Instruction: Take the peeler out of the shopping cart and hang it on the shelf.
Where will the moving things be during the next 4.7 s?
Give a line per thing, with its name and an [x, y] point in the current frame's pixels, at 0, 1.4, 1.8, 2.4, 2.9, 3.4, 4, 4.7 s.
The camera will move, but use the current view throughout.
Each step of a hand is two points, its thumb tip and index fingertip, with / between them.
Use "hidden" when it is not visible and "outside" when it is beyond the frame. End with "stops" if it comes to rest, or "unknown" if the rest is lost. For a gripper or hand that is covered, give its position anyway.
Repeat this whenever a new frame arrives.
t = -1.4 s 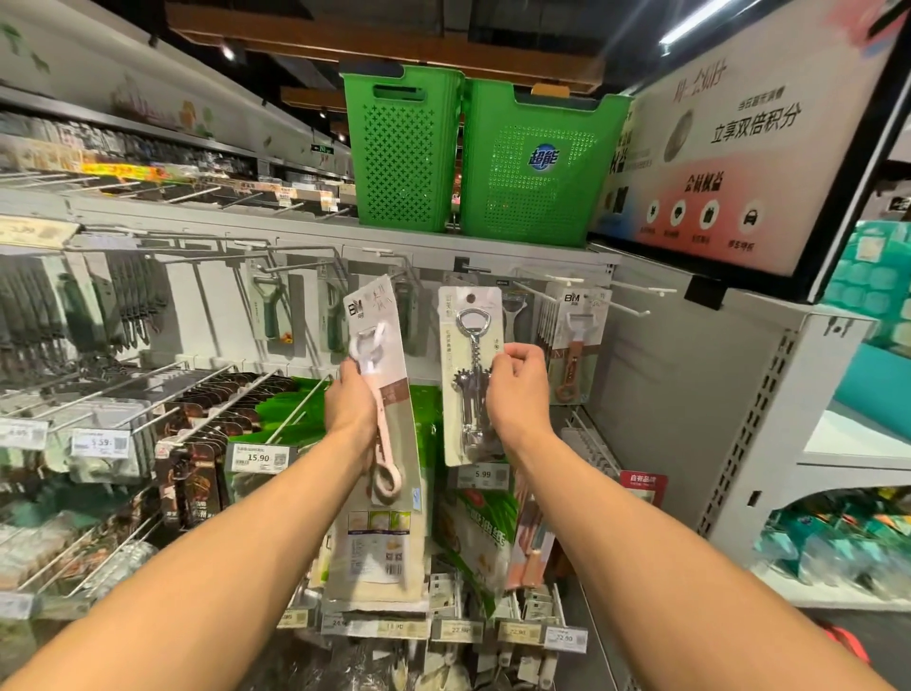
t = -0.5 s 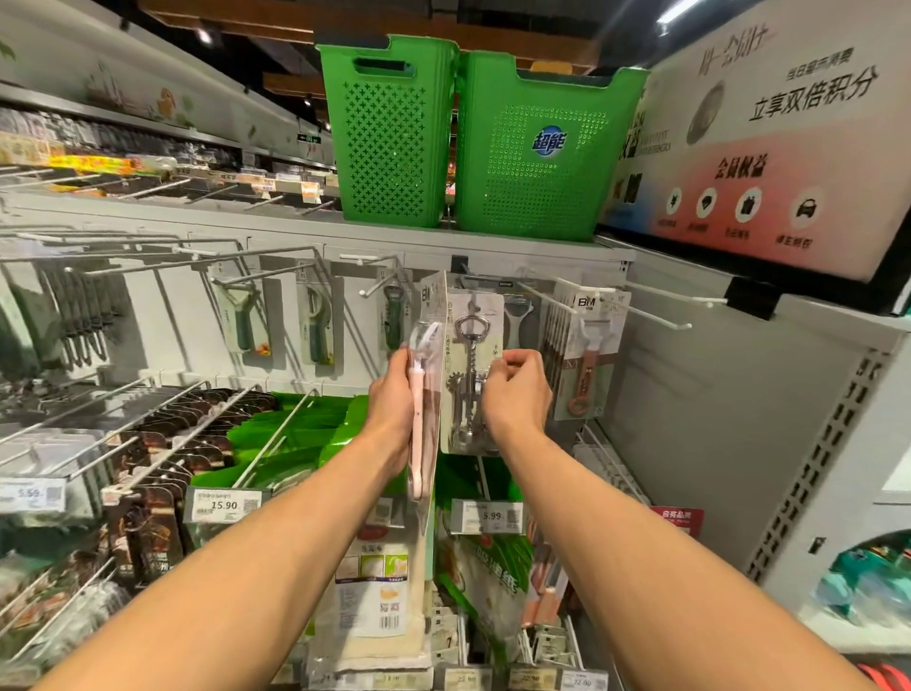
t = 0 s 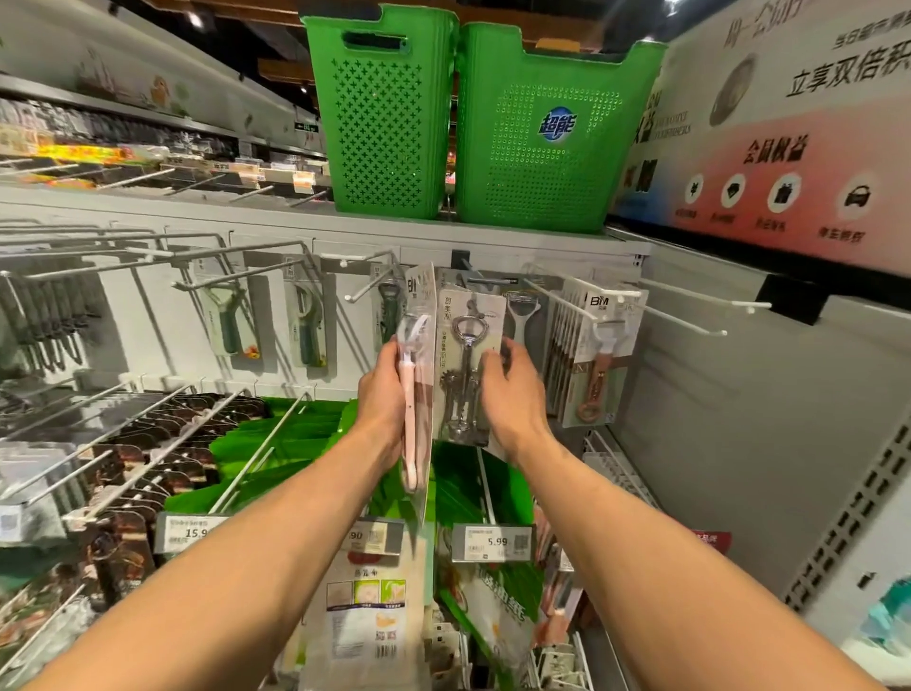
pink peeler on BM card: [416, 392] [428, 346] [431, 362] [518, 439] [734, 469] [702, 449] [635, 388] [624, 364]
carded metal corkscrew: [467, 366] [460, 336] [465, 330] stops
left hand: [397, 346]/[429, 361] [418, 306]/[436, 325] [405, 328]/[426, 342] [463, 395]/[494, 407] [693, 412]/[706, 430] [663, 394]/[665, 403] [592, 370]/[604, 353] [634, 396]/[637, 385]
right hand: [494, 348]/[498, 336] [470, 311]/[469, 326] [485, 322]/[477, 332] [560, 397]/[552, 416] [789, 412]/[774, 419] [747, 398]/[760, 395] [669, 367]/[661, 351] [697, 406]/[693, 399]

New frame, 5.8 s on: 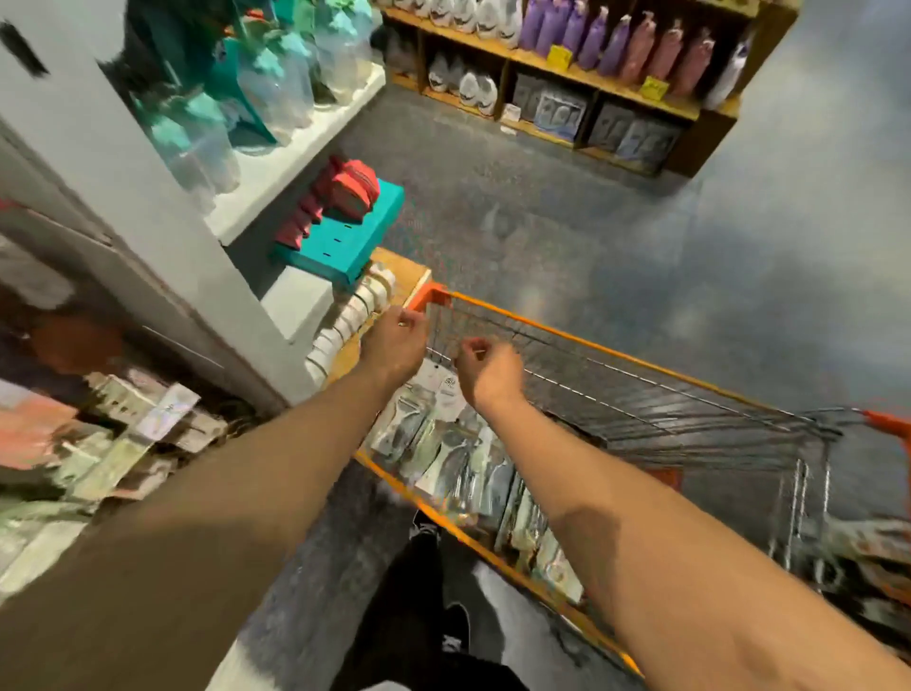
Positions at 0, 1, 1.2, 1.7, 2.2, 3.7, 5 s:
pale blue peeler in gray pack: hidden [500, 460] [499, 462] [505, 450] [510, 437] [513, 439] hidden
white peeler in gray pack: hidden [453, 459] [455, 459] [475, 461] [472, 455] [467, 415] outside
carded metal corkscrew: hidden [481, 454] [481, 454] [506, 452] hidden [483, 432] outside
left hand: [423, 321]/[424, 335] [441, 461]/[434, 457] [445, 460]/[442, 450] [476, 459]/[469, 451] [457, 436]/[462, 454] [470, 373]/[468, 398] unknown
right hand: [463, 347]/[456, 354] [480, 474]/[482, 480] [472, 472]/[481, 477] [494, 453]/[500, 462] [489, 443]/[486, 445] [535, 428]/[530, 434] unknown

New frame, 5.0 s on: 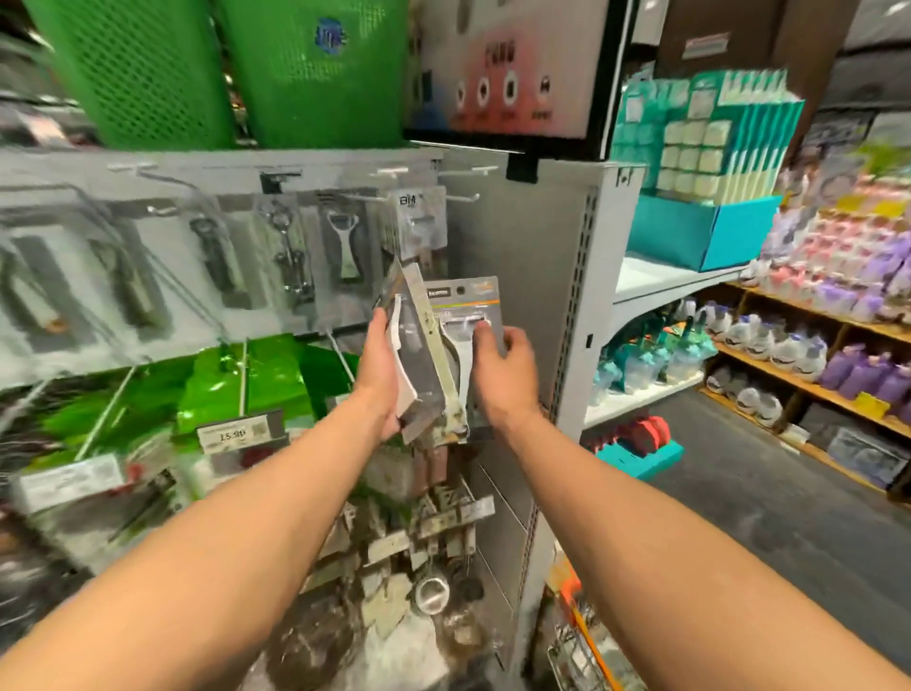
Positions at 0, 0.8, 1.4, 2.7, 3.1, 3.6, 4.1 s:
pale blue peeler in gray pack: [464, 349] [408, 252] [402, 231] [349, 222] [337, 206] stops
white peeler in gray pack: [410, 356] [355, 283] [354, 266] [319, 261] [331, 271] [340, 295] [320, 299]
carded metal corkscrew: [440, 356] [380, 273] [377, 258] [338, 256] [348, 243] [373, 271] [354, 265]
left hand: [385, 311]/[440, 335] [321, 240]/[380, 263] [323, 215]/[361, 245] [294, 227]/[324, 239] [298, 226]/[306, 252] [297, 251]/[338, 272] [276, 262]/[329, 271]
right hand: [480, 323]/[481, 335] [420, 233]/[419, 247] [415, 225]/[418, 236] [361, 238]/[362, 242] [347, 233]/[346, 245] [395, 244]/[388, 257] [374, 238]/[365, 254]

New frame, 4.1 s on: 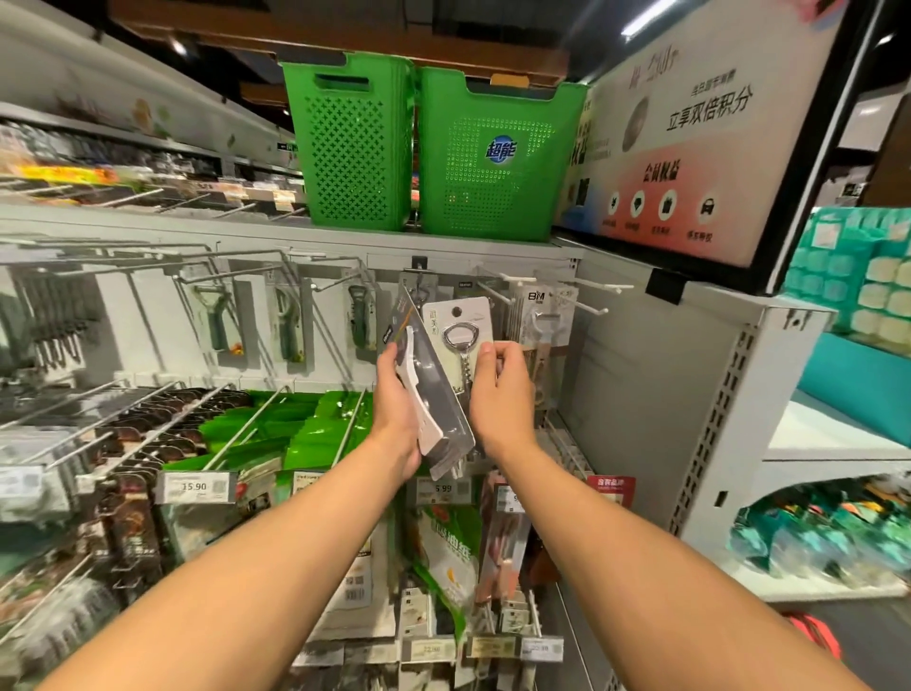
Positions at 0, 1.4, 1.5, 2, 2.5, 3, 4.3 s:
white peeler in gray pack: [427, 385] [375, 333] [378, 326] [388, 321] [391, 374] [480, 381] [487, 337]
carded metal corkscrew: [463, 363] [416, 320] [415, 315] [419, 314] [416, 322] stops
left hand: [397, 345]/[442, 359] [347, 300]/[368, 312] [355, 296]/[378, 305] [371, 295]/[390, 301] [380, 326]/[380, 349] [463, 336]/[473, 355] [458, 330]/[467, 318]
right hand: [488, 341]/[477, 353] [429, 325]/[430, 308] [429, 320]/[430, 303] [433, 313]/[430, 311] [423, 351]/[421, 349] [514, 351]/[512, 358] [505, 336]/[504, 317]

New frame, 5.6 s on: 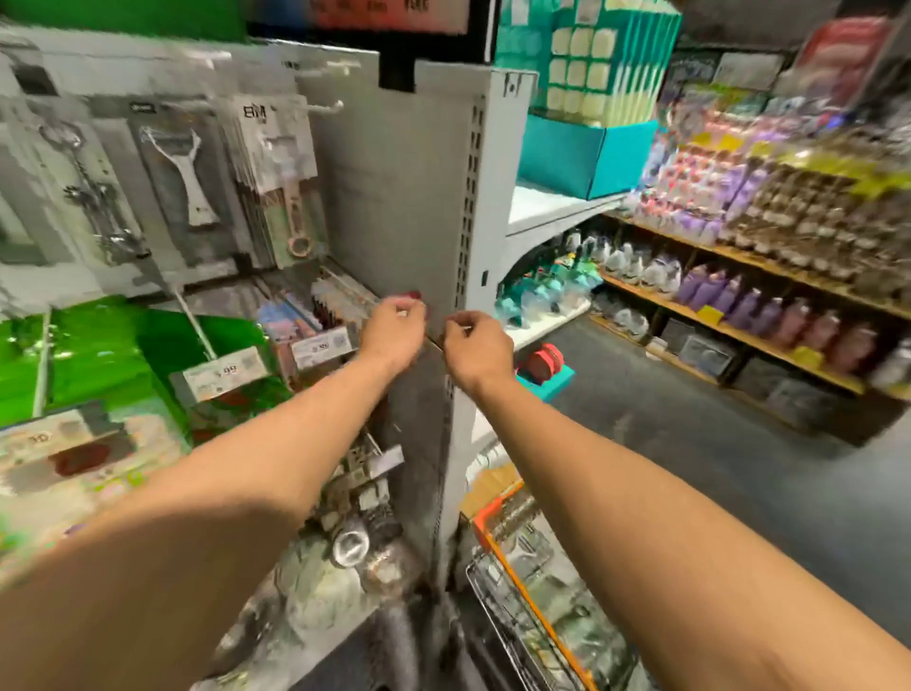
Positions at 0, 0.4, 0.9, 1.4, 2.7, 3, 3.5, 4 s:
light green peeler on BM card: hidden hidden [563, 576] [563, 576] [570, 581] [570, 592] [575, 597] [564, 598]
left hand: [420, 308]/[424, 325] [568, 437]/[566, 444] [556, 540]/[556, 540] [547, 579]/[545, 573] [565, 583]/[558, 577] [578, 590]/[570, 585] [592, 588]/[569, 589] [575, 592]/[558, 587]
right hand: [449, 327]/[445, 329] [588, 470]/[578, 481] [612, 571]/[605, 580] [596, 638]/[601, 649] [596, 607]/[596, 602] [596, 618]/[594, 614] [597, 625]/[593, 616] [593, 637]/[594, 639]

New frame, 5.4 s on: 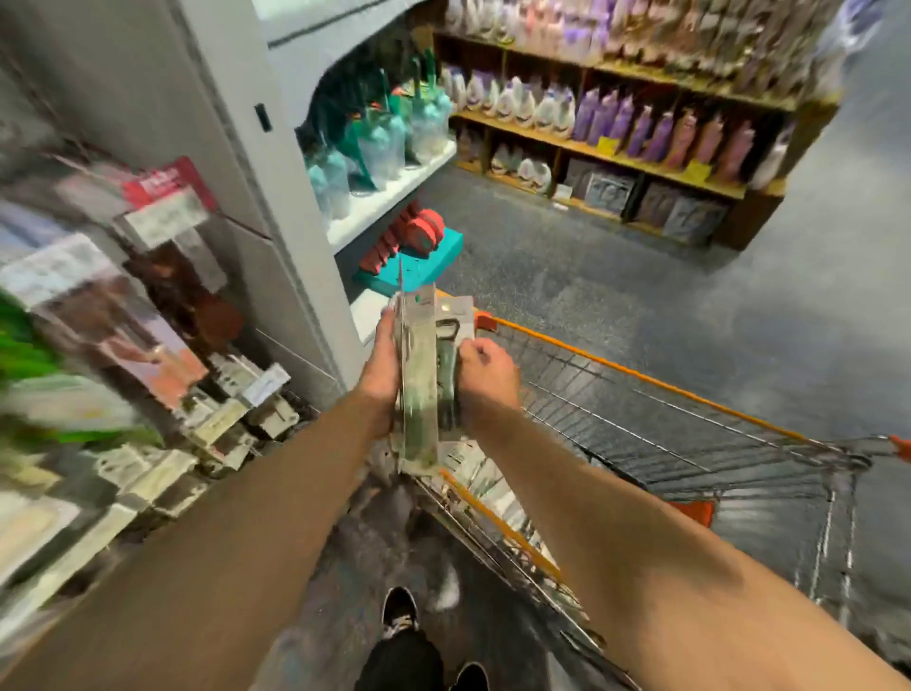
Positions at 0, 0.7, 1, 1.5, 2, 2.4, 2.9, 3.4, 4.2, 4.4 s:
light green peeler on BM card: [401, 370] outside outside hidden hidden hidden hidden outside outside outside
carded cream and green peeler: [421, 379] outside outside hidden hidden hidden hidden outside outside outside
carded green bottle opener: [451, 366] outside outside hidden hidden hidden outside outside outside outside
left hand: [394, 307]/[441, 335] outside unknown
right hand: [469, 349]/[456, 358] outside outside unknown

